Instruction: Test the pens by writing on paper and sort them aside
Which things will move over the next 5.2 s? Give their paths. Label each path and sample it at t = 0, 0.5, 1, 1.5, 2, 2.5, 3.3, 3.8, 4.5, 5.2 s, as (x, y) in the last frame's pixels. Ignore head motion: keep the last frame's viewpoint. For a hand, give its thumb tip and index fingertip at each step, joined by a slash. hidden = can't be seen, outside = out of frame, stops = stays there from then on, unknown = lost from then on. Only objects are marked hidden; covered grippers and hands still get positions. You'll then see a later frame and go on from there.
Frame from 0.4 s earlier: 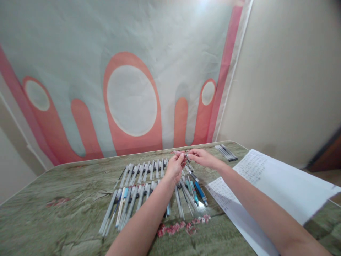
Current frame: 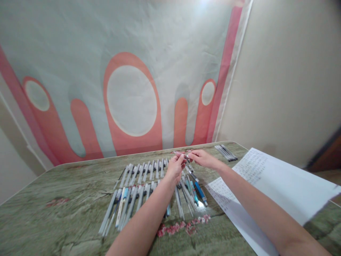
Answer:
pink and white pen: (186, 156) (186, 155) (186, 155) (185, 153) (186, 153) (204, 138) (270, 161) (286, 177) stops
left hand: (184, 155)/(184, 153) (184, 154)/(184, 153) (184, 154)/(184, 153) (177, 153)/(178, 153) (178, 153)/(180, 152) (221, 178)/(220, 173) (266, 250)/(251, 222) (264, 246)/(250, 222) (265, 247)/(251, 222) (265, 248)/(250, 222)
right hand: (189, 157)/(191, 160) (188, 158)/(189, 157) (188, 158)/(190, 160) (194, 151)/(185, 151) (194, 155)/(186, 152) (205, 136)/(195, 135) (254, 159)/(253, 161) (269, 179)/(271, 183) stops

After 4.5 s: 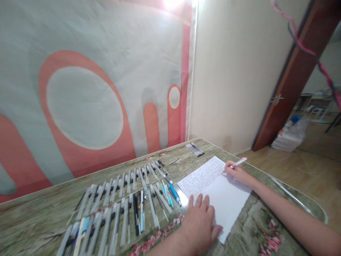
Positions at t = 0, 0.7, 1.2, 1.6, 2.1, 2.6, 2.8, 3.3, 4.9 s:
pink and white pen: (235, 164) (235, 164) (199, 157) (172, 147) (168, 161) (168, 164) (167, 163) (175, 158) (189, 154)
right hand: (226, 168)/(227, 171) (226, 167)/(228, 171) (192, 159)/(190, 160) (168, 144)/(167, 142) (163, 159)/(160, 156) (163, 162)/(161, 158) (166, 156)/(163, 151) (173, 155)/(175, 155) (192, 137)/(185, 143)

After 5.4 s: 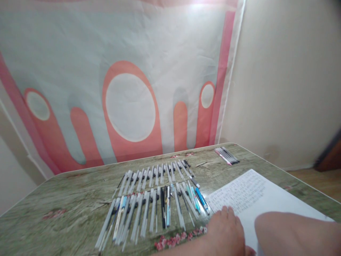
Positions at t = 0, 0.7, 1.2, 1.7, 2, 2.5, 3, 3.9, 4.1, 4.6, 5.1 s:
clear pen with black grip: (188, 169) (188, 169) (189, 170) (193, 169) (198, 172) (182, 164) (154, 155) (181, 164) (181, 164) (178, 162) (178, 162)
thin pen refill: hidden hidden hidden hidden hidden hidden (188, 158) (192, 144) (193, 145) (181, 150) (181, 152)
left hand: outside/(239, 219) outside/(238, 226) (232, 233)/(217, 224) (184, 172)/(185, 175) (182, 173)/(183, 175) (182, 162)/(183, 165) (154, 154)/(156, 153) (182, 167)/(185, 165) (182, 167)/(185, 165) (180, 163)/(182, 162) (180, 164)/(182, 163)

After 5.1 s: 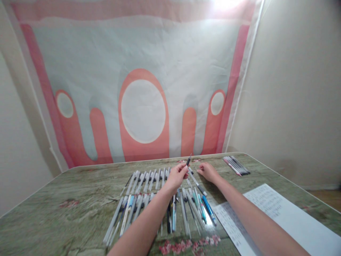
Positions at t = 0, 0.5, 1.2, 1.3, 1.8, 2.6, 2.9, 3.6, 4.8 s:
clear pen with black grip: (186, 166) (188, 167) (190, 167) (190, 167) (189, 167) (187, 165) (186, 165) (190, 167) (218, 146)
left hand: (189, 168)/(190, 167) (190, 170)/(192, 168) (191, 171)/(192, 169) (191, 171)/(192, 169) (191, 171)/(192, 168) (188, 168)/(190, 165) (188, 168)/(189, 165) (192, 171)/(193, 169) outside/(263, 246)
right hand: (199, 171)/(200, 170) (202, 162)/(200, 164) (196, 157)/(194, 158) (196, 157)/(194, 159) (195, 159)/(193, 161) (195, 160)/(189, 159) (193, 162)/(188, 159) (193, 158)/(187, 160) (211, 149)/(207, 149)

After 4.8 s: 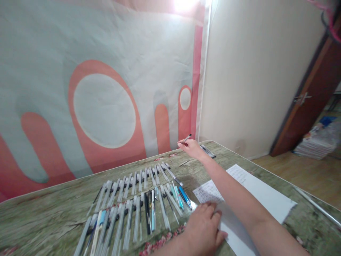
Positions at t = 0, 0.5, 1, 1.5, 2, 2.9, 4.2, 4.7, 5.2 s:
clear pen with black grip: (186, 140) (232, 158) (245, 168) (246, 167) (245, 168) (211, 158) (174, 164) (173, 158) (173, 159)
left hand: (230, 237)/(224, 215) (227, 232)/(214, 207) (223, 227)/(210, 205) (222, 227)/(210, 204) unknown
right hand: (180, 144)/(178, 145) (223, 163)/(225, 164) (236, 171)/(238, 174) (237, 171)/(239, 174) (237, 171)/(239, 173) (204, 160)/(202, 162) (165, 167)/(163, 161) (171, 152)/(163, 162) (168, 155)/(161, 160)

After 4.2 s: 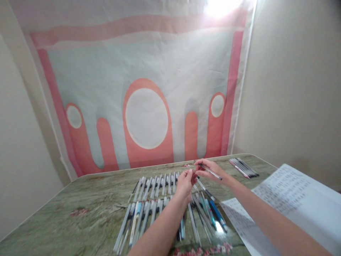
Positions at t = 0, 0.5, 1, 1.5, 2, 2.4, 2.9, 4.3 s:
clear pen with black grip: (210, 171) (208, 165) (209, 166) (213, 164) (210, 157) (202, 163) (215, 159) (239, 168)
left hand: (192, 169)/(194, 172) (187, 167)/(188, 169) (190, 167)/(191, 169) (194, 167)/(194, 169) (188, 162)/(187, 162) (183, 160)/(181, 160) (190, 165)/(187, 165) (198, 173)/(195, 170)
right hand: (199, 172)/(196, 166) (207, 158)/(196, 167) (203, 161)/(195, 165) (206, 159)/(199, 164) (204, 158)/(199, 159) (212, 166)/(210, 166) (225, 166)/(228, 168) (220, 186)/(224, 188)

